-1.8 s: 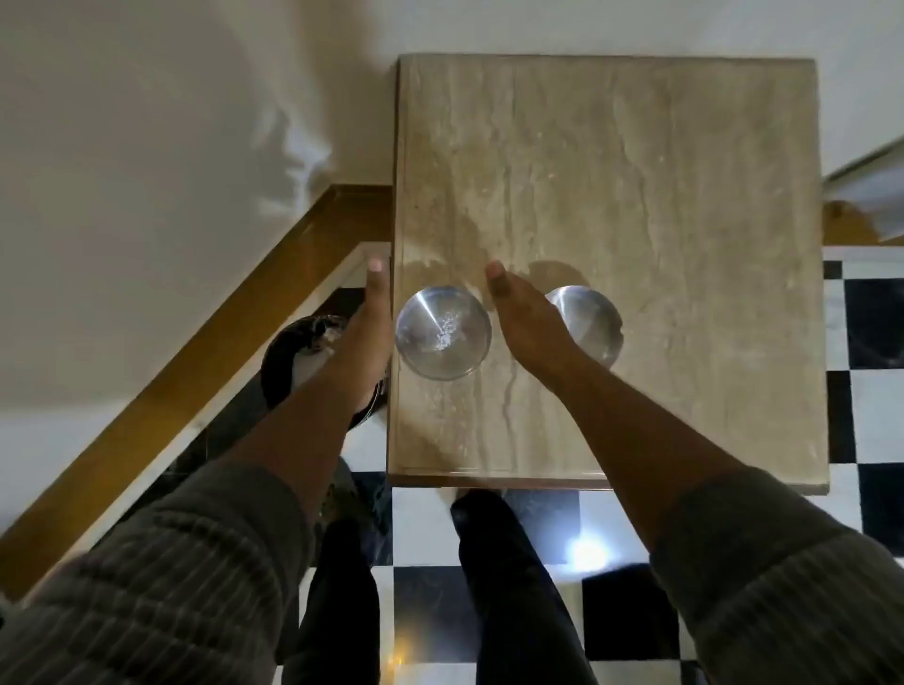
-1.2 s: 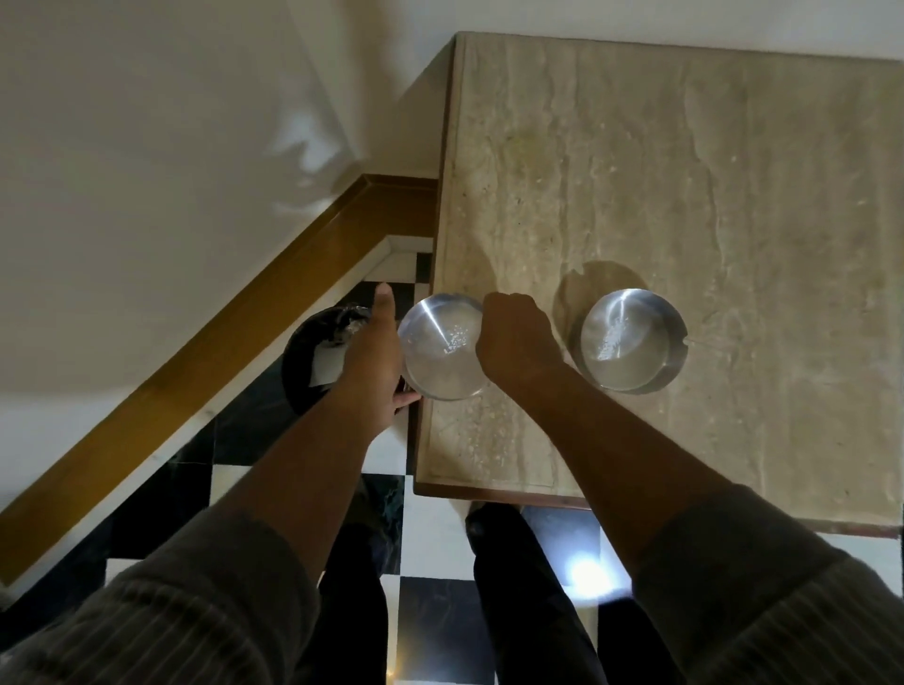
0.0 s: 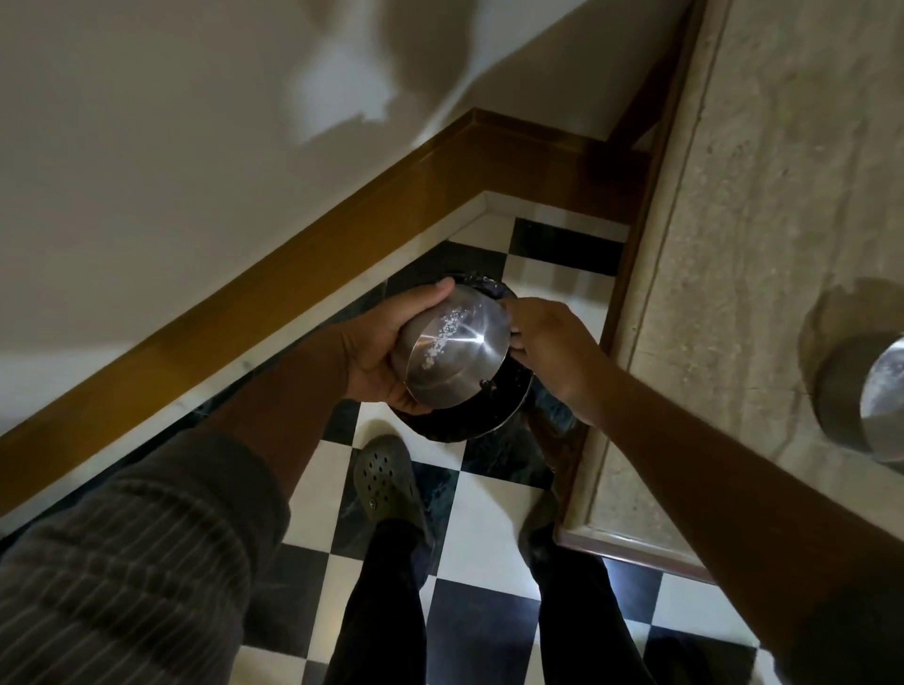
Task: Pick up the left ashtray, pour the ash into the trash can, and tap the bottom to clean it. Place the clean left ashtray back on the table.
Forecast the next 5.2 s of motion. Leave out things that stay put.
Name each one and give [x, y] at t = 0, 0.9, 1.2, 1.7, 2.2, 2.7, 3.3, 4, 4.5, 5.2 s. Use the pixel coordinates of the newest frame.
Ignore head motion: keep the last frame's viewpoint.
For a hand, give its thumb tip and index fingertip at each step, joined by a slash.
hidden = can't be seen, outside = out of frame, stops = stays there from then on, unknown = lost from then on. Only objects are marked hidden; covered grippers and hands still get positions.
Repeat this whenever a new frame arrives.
round steel ashtray: [451, 346] [465, 330] [470, 337] [472, 340] [470, 346] [459, 349] [687, 321] [727, 354] stops
round steel ashtray: [876, 398] [876, 398] [876, 398] [876, 398] [876, 398] [876, 398] [876, 398] [876, 398] [876, 398] [852, 391]
left hand: [453, 292]/[479, 336] [468, 392]/[460, 271] [467, 400]/[464, 277] [477, 395]/[474, 280] [496, 391]/[488, 292] [399, 299]/[424, 311] [670, 205]/[663, 242] [751, 281]/[716, 288] outside/[862, 411] outside
right hand: [502, 319]/[496, 340] [471, 458]/[483, 329] [461, 435]/[527, 271] [454, 460]/[482, 308] [501, 381]/[492, 326] [512, 344]/[510, 332] [746, 336]/[708, 325] [764, 382]/[742, 390] [860, 489]/[827, 488] outside

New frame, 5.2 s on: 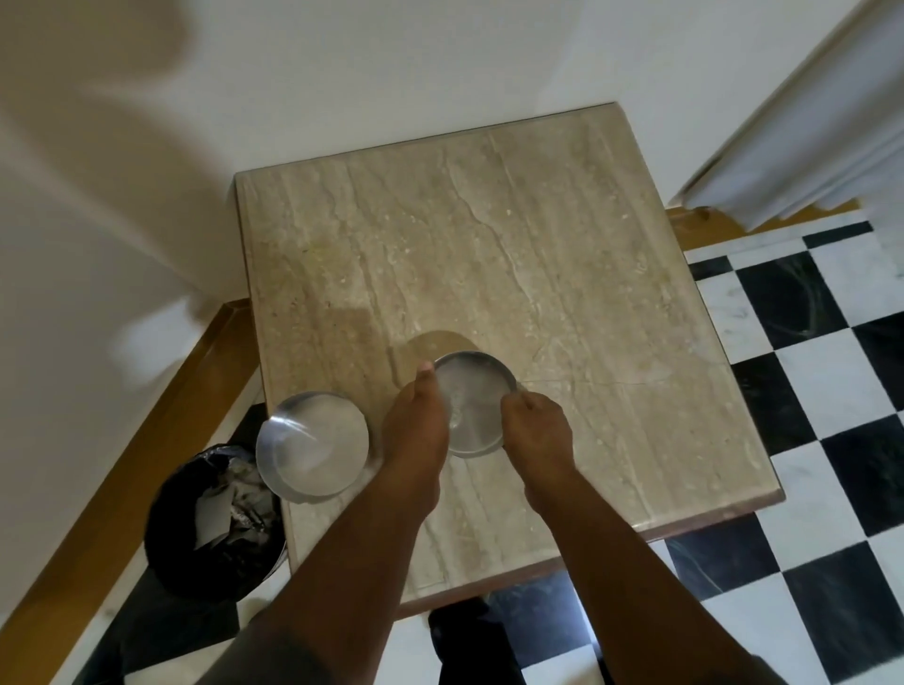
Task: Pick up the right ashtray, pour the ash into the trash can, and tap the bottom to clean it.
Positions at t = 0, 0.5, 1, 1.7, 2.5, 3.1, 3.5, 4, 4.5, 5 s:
round steel ashtray: [470, 404] [320, 420] [150, 505] [184, 498] [235, 500] [230, 517] [228, 531] [211, 508] [208, 529] [256, 448]
left hand: [419, 360]/[436, 372] [246, 425]/[281, 430] [18, 526]/[155, 506] [64, 492]/[157, 482] [199, 563]/[167, 468] [191, 586]/[163, 484] [198, 594]/[179, 491] [173, 556]/[142, 477] [81, 538]/[109, 523] [41, 455]/[103, 441]
right hand: [514, 398]/[498, 406] [355, 408]/[341, 415] [146, 494]/[139, 505] [195, 484]/[195, 499] [134, 645]/[101, 523] [183, 649]/[160, 531] [224, 647]/[172, 559] [203, 549]/[184, 512] [204, 522]/[214, 522] [269, 443]/[248, 462]

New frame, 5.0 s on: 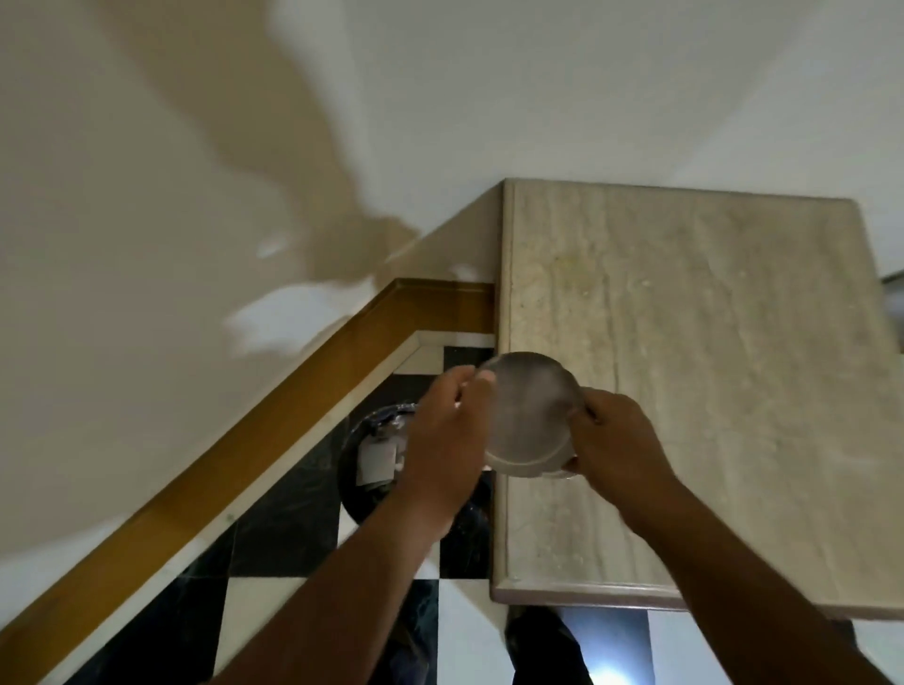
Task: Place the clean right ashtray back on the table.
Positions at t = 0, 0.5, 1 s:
round steel ashtray: [525, 414] [692, 436] [683, 435]
left hand: [491, 371]/[508, 374] [707, 420]/[697, 409] [697, 463]/[687, 418]
right hand: [579, 414]/[553, 424] [728, 439]/[705, 434] [713, 454]/[694, 440]

